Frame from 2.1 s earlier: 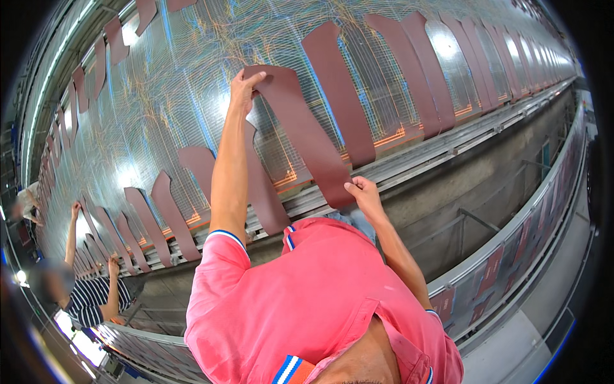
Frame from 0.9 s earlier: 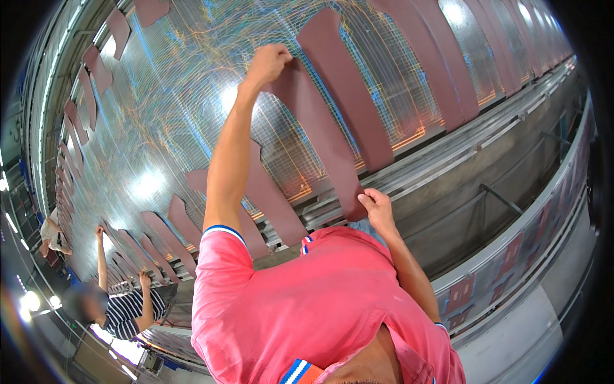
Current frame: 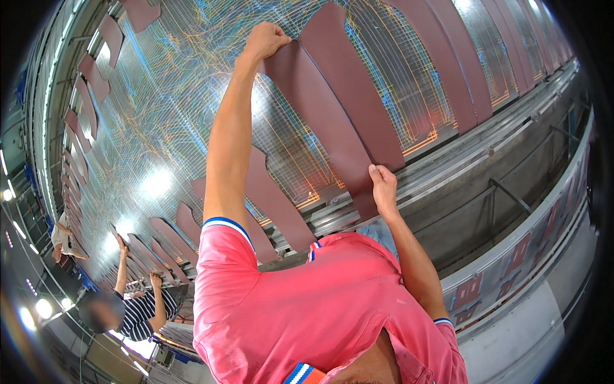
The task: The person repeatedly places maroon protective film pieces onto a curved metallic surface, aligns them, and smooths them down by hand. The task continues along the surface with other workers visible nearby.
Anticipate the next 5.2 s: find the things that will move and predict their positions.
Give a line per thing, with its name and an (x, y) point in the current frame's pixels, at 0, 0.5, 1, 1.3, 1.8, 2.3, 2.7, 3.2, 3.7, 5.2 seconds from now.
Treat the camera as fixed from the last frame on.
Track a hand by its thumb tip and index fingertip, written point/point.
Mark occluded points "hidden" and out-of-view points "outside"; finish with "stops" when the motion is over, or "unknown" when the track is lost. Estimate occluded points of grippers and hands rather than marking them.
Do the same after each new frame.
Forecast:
left hand: (290, 41)/(282, 44) (293, 39)/(283, 42) (293, 40)/(284, 43) (293, 40)/(284, 42) (290, 38)/(279, 40) (289, 38)/(280, 41) (288, 38)/(279, 41) (290, 38)/(280, 40) (321, 66)/(288, 43) (358, 166)/(363, 143)
right hand: (372, 167)/(371, 175) (371, 164)/(374, 176) (369, 163)/(374, 173) (370, 162)/(373, 173) (368, 162)/(369, 169) (367, 162)/(367, 170) (366, 161)/(367, 171) (366, 161)/(368, 169) (367, 161)/(370, 169) (380, 178)/(382, 169)

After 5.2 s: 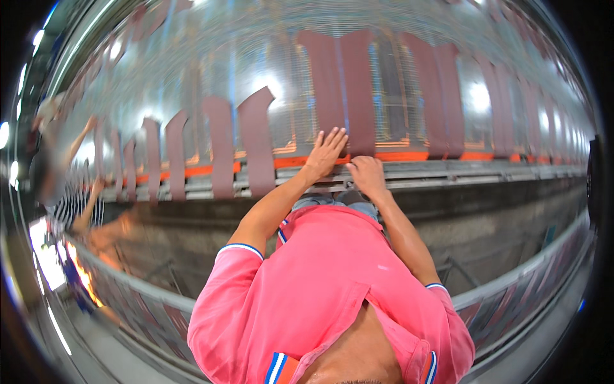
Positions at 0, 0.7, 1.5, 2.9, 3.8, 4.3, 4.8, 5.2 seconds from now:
maroon film strip with hooked end: (328, 91) (296, 100) stops
maroon film strip with hooked end: (256, 142) (256, 142) (256, 142) (258, 111) (255, 111) stops
maroon film strip with hooked end: (221, 147) (220, 149) (208, 141) (217, 144) stops
left hand: (333, 156)/(345, 136) (218, 171)/(206, 172) (217, 180)/(213, 175) (253, 153)/(256, 152) (251, 163)/(254, 165) stops
right hand: (349, 165)/(353, 162) (313, 161)/(315, 161) (218, 96)/(222, 96) (254, 48)/(258, 46) (249, 56)/(255, 55) stops

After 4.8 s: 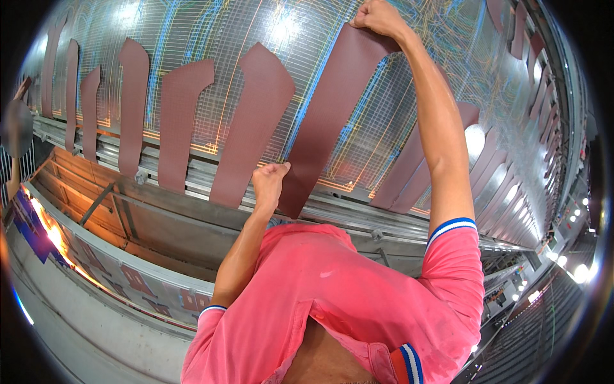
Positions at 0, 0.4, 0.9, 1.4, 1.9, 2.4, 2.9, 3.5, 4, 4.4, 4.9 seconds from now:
maroon film strip with hooked end: (328, 111) (326, 112) (321, 114) (323, 114) (326, 114) (328, 109) (324, 112) (318, 120) (328, 102) (325, 98) (332, 101)
left hand: (287, 163)/(287, 170) (288, 162)/(289, 169) (288, 161)/(288, 170) (287, 160)/(286, 168) (285, 160)/(284, 170) (284, 162)/(284, 170) (284, 161)/(284, 170) (282, 160)/(276, 169) (287, 178)/(289, 173) (260, 170)/(257, 162) (240, 149)/(228, 142)
right hand: (351, 22)/(359, 22) (356, 22)/(363, 24) (361, 21)/(367, 23) (364, 21)/(369, 23) (353, 23)/(358, 20) (352, 26)/(360, 25) (340, 45)/(358, 29) (331, 59)/(348, 33) (289, 192)/(293, 176) (288, 187)/(296, 177) (291, 182)/(303, 182)

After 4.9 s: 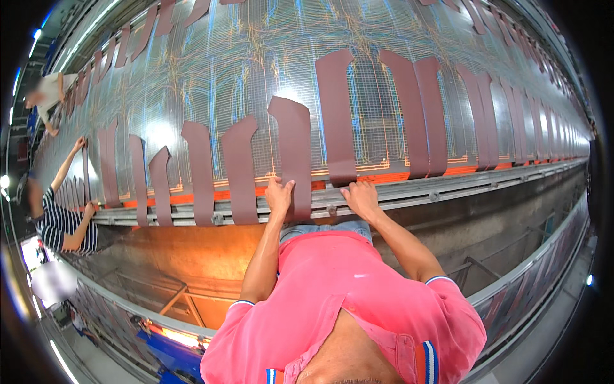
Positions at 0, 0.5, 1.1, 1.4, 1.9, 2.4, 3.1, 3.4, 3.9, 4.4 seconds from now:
maroon film strip with hooked end: (296, 156) (307, 156) (314, 161) (312, 161) (305, 157) (302, 131) stops
left hand: (292, 182)/(281, 181) (294, 156)/(297, 157) (297, 93)/(297, 101) (302, 102)/(301, 106) (298, 106)/(296, 107) (302, 65)/(301, 64) (311, 68)/(306, 66) stops
right hand: (342, 191)/(352, 190) (319, 188)/(316, 188) (327, 199)/(326, 199) (326, 201)/(326, 201) (323, 206)/(321, 206) (317, 180)/(319, 183) (328, 179)/(327, 191) (326, 177)/(328, 191) (326, 177)/(327, 190) (324, 175)/(323, 188)

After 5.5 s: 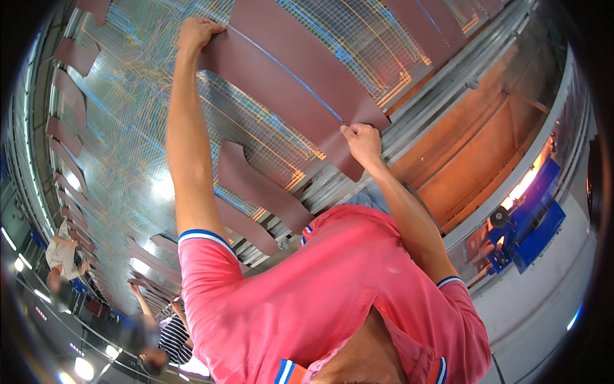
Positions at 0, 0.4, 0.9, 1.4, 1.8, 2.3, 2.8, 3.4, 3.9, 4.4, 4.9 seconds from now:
left hand: (223, 26)/(218, 28) (226, 27)/(219, 29) (225, 28)/(202, 26) (246, 38)/(204, 31) (349, 117)/(334, 84) (349, 126)/(339, 95) (352, 157)/(348, 154) (334, 179)/(332, 180) (294, 207)/(293, 207) (317, 203)/(317, 203) (313, 209)/(311, 208)
right hand: (344, 126)/(352, 138) (345, 125)/(354, 138) (345, 124)/(354, 138) (345, 124)/(353, 137) (348, 132)/(358, 135) (369, 124)/(367, 116) (370, 127)/(373, 119) (370, 115)/(370, 109) (385, 97)/(383, 86) (375, 116)/(365, 110) (358, 101)/(361, 97)

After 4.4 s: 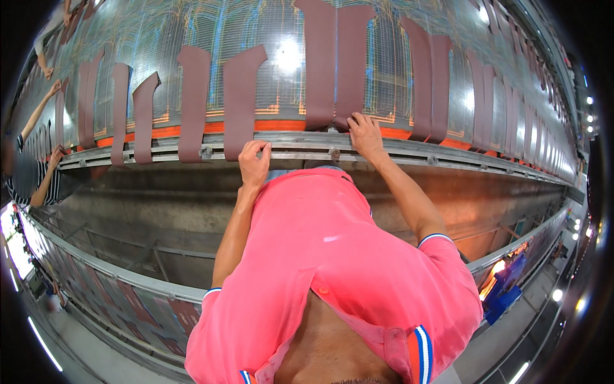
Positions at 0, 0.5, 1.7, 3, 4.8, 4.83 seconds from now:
maroon film strip with hooked end: (240, 101) (240, 101) (242, 103) (241, 98) (262, 111) (266, 104)
left hand: (268, 143)/(267, 144) (260, 145)/(258, 145) (230, 148)/(229, 149) (226, 117)/(227, 113) (237, 128)/(251, 97) (238, 126)/(252, 95)
right hand: (353, 130)/(351, 120) (350, 113)/(353, 114) (358, 115)/(363, 118) (252, 123)/(259, 123) (299, 68)/(291, 68) (299, 65)/(295, 63)

